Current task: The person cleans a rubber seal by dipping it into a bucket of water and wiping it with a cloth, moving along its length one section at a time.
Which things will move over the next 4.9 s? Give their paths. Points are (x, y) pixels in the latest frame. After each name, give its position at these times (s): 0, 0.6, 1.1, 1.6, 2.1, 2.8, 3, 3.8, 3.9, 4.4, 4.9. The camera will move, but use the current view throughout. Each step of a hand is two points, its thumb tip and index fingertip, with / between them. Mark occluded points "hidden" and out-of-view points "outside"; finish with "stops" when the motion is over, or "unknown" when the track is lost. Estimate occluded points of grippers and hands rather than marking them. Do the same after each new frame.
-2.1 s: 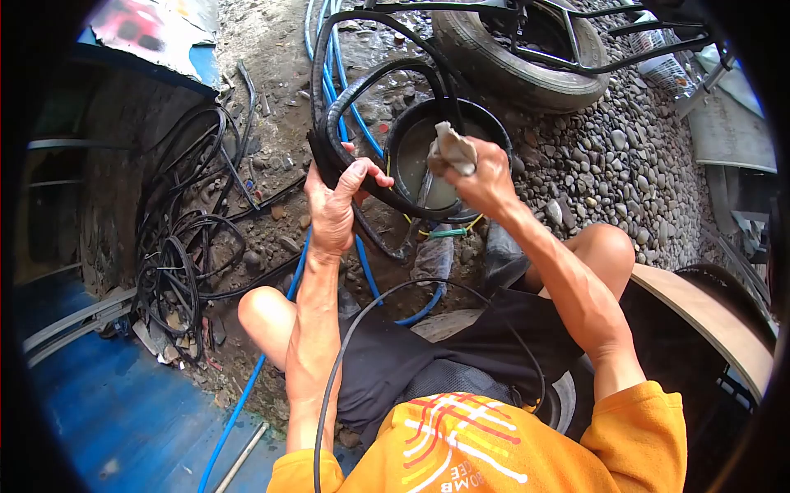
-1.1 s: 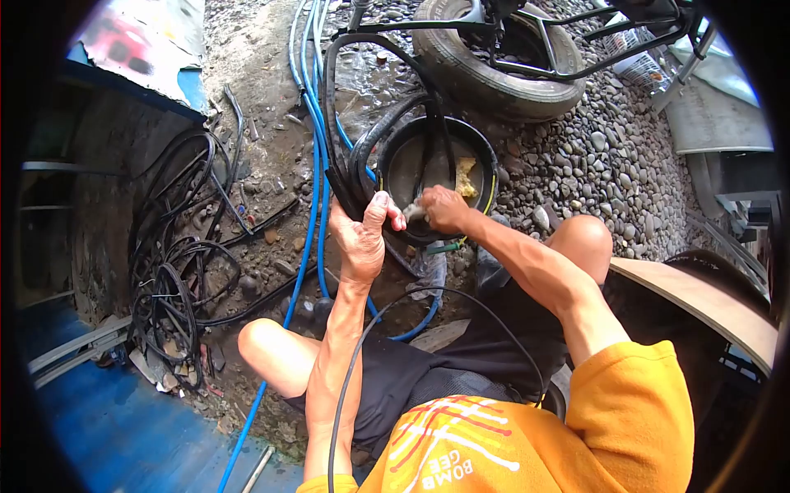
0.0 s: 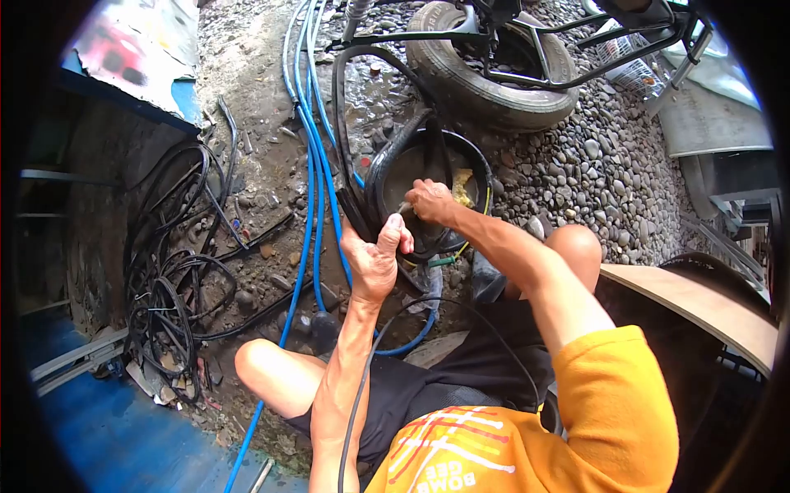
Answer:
black rubber seal: (373, 180) (369, 187) (361, 180) (371, 191) (364, 180) (354, 175) (347, 179) (398, 199) (416, 196) (413, 193) (384, 195)
grey-beige cloth: (406, 207) (413, 221) (406, 219) (406, 197) (426, 226) (416, 256) (415, 270) (423, 279) (425, 270) (433, 228) (440, 188)
left hand: (396, 216)/(384, 207) (394, 214)/(383, 207) (393, 216)/(387, 216) (407, 232)/(400, 231) (398, 218)/(396, 222) (389, 214)/(379, 205) (378, 216)/(370, 208) (426, 243)/(415, 229) (435, 249)/(426, 236) (438, 249)/(427, 235) (413, 241)/(407, 231)
right hand: (416, 205)/(412, 203) (425, 225)/(416, 222) (419, 222)/(414, 220) (419, 202)/(413, 198) (449, 235)/(443, 230) (433, 256)/(432, 251) (432, 272)/(428, 265) (437, 283)/(438, 281) (437, 282)/(439, 280) (438, 288)/(440, 288) (445, 195)/(446, 190)

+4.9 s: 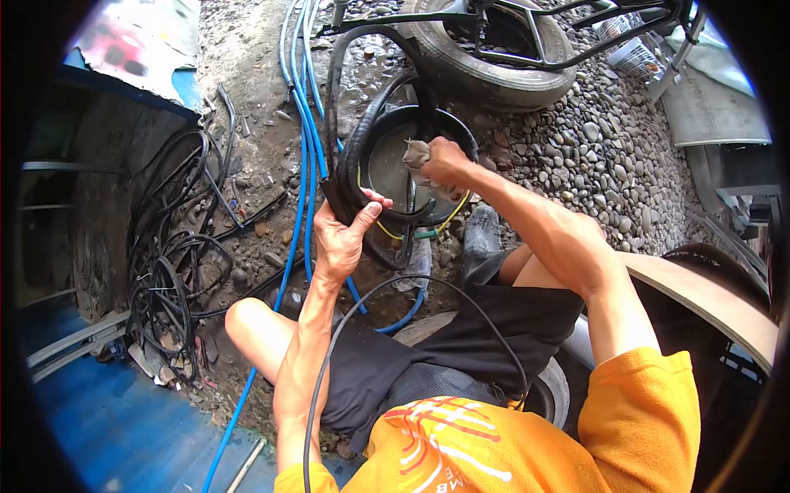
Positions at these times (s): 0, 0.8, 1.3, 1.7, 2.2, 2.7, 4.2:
black rubber seal: (349, 160) (339, 156) (326, 152) (330, 157) (353, 170) (341, 154) (336, 149)
grey-beige cloth: (420, 160) (381, 187) (415, 142) (461, 74) (458, 78) (467, 48) (407, 160)
left hand: (377, 205)/(372, 195) (370, 194)/(365, 189) (354, 191)/(350, 199) (358, 209)/(345, 210) (368, 242)/(353, 240) (361, 221)/(346, 222) (365, 177)/(359, 179)
right hand: (424, 167)/(426, 162) (378, 206)/(400, 203) (420, 150)/(429, 150) (459, 87)/(464, 69) (460, 88)/(447, 40) (458, 47)/(463, 33) (411, 166)/(414, 157)

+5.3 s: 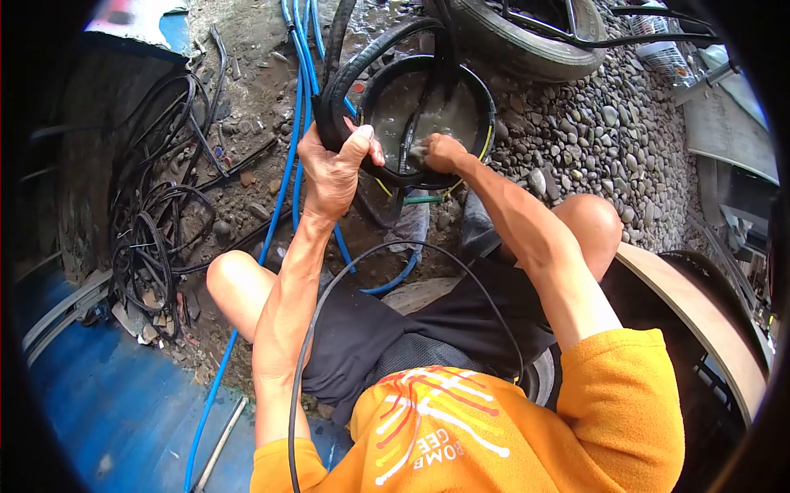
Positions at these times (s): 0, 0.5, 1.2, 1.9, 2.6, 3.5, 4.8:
black rubber seal: (334, 94) (303, 91) (316, 136) (299, 116) (306, 115) (291, 119) (310, 88)
grey-beige cloth: (420, 152) (422, 131) (361, 198) (350, 211) (340, 181) (334, 190) (327, 153)
left hand: (368, 128)/(360, 140) (339, 111)/(339, 116) (313, 101)/(317, 110) (336, 120)/(330, 119) (332, 122)/(350, 125) (314, 122)/(335, 119) (304, 115)/(348, 105)
right hand: (422, 157)/(423, 153) (415, 106)/(413, 124) (372, 215)/(356, 199) (358, 226)/(349, 215) (346, 198)/(337, 187) (341, 213)/(333, 201) (345, 165)/(318, 148)

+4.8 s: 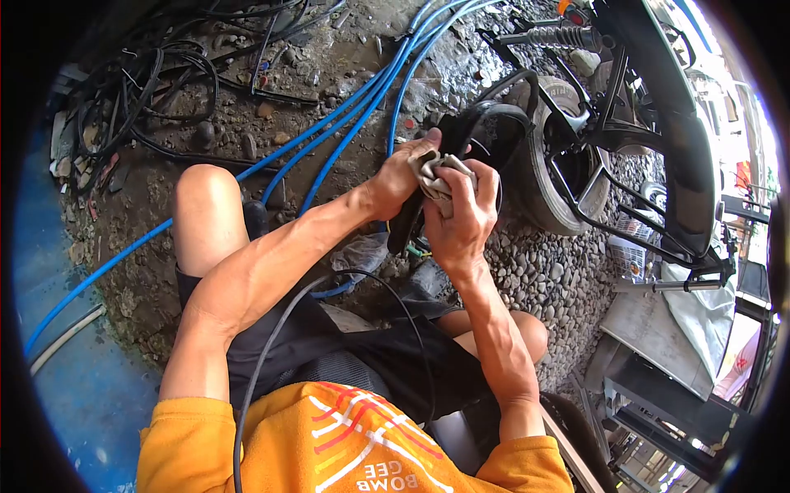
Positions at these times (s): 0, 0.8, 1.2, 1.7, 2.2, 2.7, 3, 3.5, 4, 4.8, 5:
black rubber seal: (467, 126) (465, 141) (452, 120) (448, 123) (444, 116) (433, 105) (437, 101) (445, 105) (459, 114) (420, 110) (418, 112)
grey-beige cloth: (439, 176) (509, 157) (457, 179) (447, 189) (437, 194) (414, 204) (406, 218) (410, 224) (502, 194) (427, 208) (425, 208)
left hand: (437, 133)/(464, 156) (459, 150)/(474, 164) (440, 137)/(454, 137) (437, 139)/(449, 151) (430, 132)/(435, 152) (420, 123)/(429, 148) (425, 121)/(433, 147) (458, 169)/(449, 160) (454, 165)/(445, 160) stops
right hand: (437, 194)/(444, 170) (521, 156)/(524, 142) (458, 184)/(446, 163) (445, 192)/(432, 181) (414, 222)/(420, 206) (409, 223)/(414, 216) (413, 241)/(414, 229) (422, 238)/(421, 234) (501, 206)/(503, 202) (431, 223)/(426, 217) (432, 223)/(425, 215)

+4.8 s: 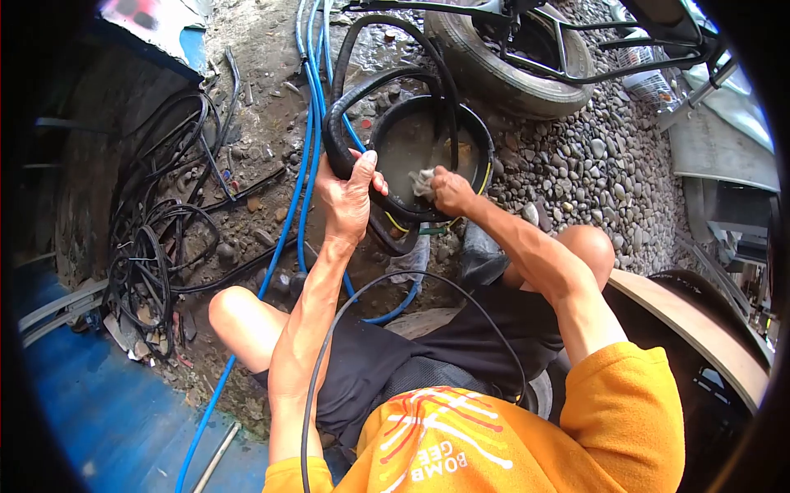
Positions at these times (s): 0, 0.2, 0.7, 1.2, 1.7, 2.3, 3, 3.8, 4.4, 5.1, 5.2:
black rubber seal: (333, 123) (333, 126) (336, 128) (337, 131) (331, 130) (323, 130) (335, 120) (361, 113) (379, 108) (383, 120) (388, 123)
grey-beige cloth: (423, 184) (420, 186) (420, 185) (422, 183) (422, 186) (478, 126) (458, 139) (418, 172) (437, 165) (420, 170) (420, 172)
left hand: (370, 153)/(362, 155) (372, 153)/(362, 156) (374, 159)/(363, 163) (377, 165)/(367, 168) (372, 161)/(362, 164) (363, 159)/(343, 144) (389, 178)/(332, 144) (394, 190)/(369, 166) (339, 191)/(341, 182) (346, 178)/(354, 165) (351, 176)/(356, 173)
right hand: (435, 194)/(428, 191) (434, 194)/(426, 191) (432, 192)/(428, 193) (431, 184)/(428, 181) (436, 193)/(436, 190) (473, 114)/(480, 115) (451, 116)/(453, 122) (414, 199)/(428, 181) (428, 195)/(443, 181) (397, 196)/(415, 184) (398, 196)/(414, 184)

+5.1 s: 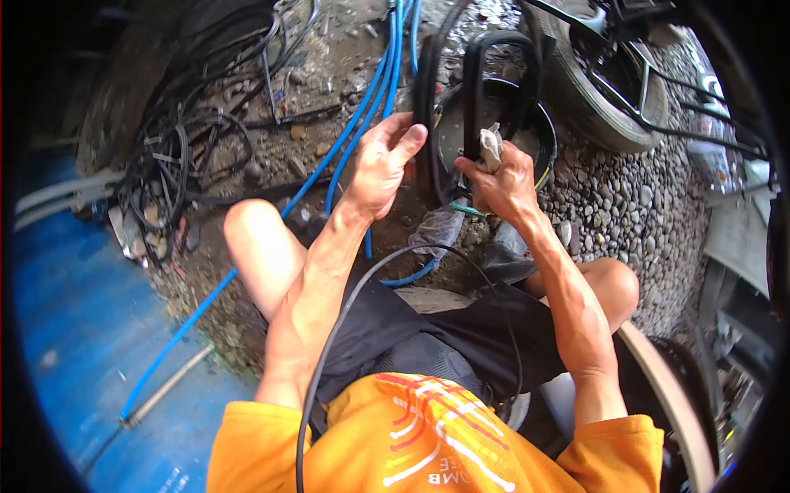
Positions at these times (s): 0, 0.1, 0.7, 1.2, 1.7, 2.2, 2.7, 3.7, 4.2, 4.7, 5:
black rubber seal: (473, 86) (473, 91) (461, 89) (431, 82) (411, 82) (416, 82) (411, 88) (421, 82) (420, 75) (423, 90) (425, 93)
grey-beige cloth: (490, 148) (489, 150) (487, 157) (492, 154) (485, 152) (491, 154) (486, 145) (514, 123) (465, 147) (453, 147) (461, 145)
left hand: (420, 127)/(429, 119) (426, 127)/(428, 127) (436, 128)/(467, 128) (413, 89)/(458, 103) (391, 83)/(432, 99) (399, 88)/(440, 104) (389, 88)/(430, 102) (399, 88)/(441, 88) (402, 71)/(439, 78) (398, 79)/(431, 79) (405, 125)/(427, 125)
right hand: (460, 165)/(479, 160) (460, 165)/(478, 160) (458, 161)/(460, 142) (487, 141)/(488, 127) (486, 165)/(493, 154) (493, 171)/(493, 166) (486, 160)/(489, 140) (517, 135)/(511, 124) (452, 174)/(453, 145) (432, 165)/(436, 147) (437, 162)/(441, 146)

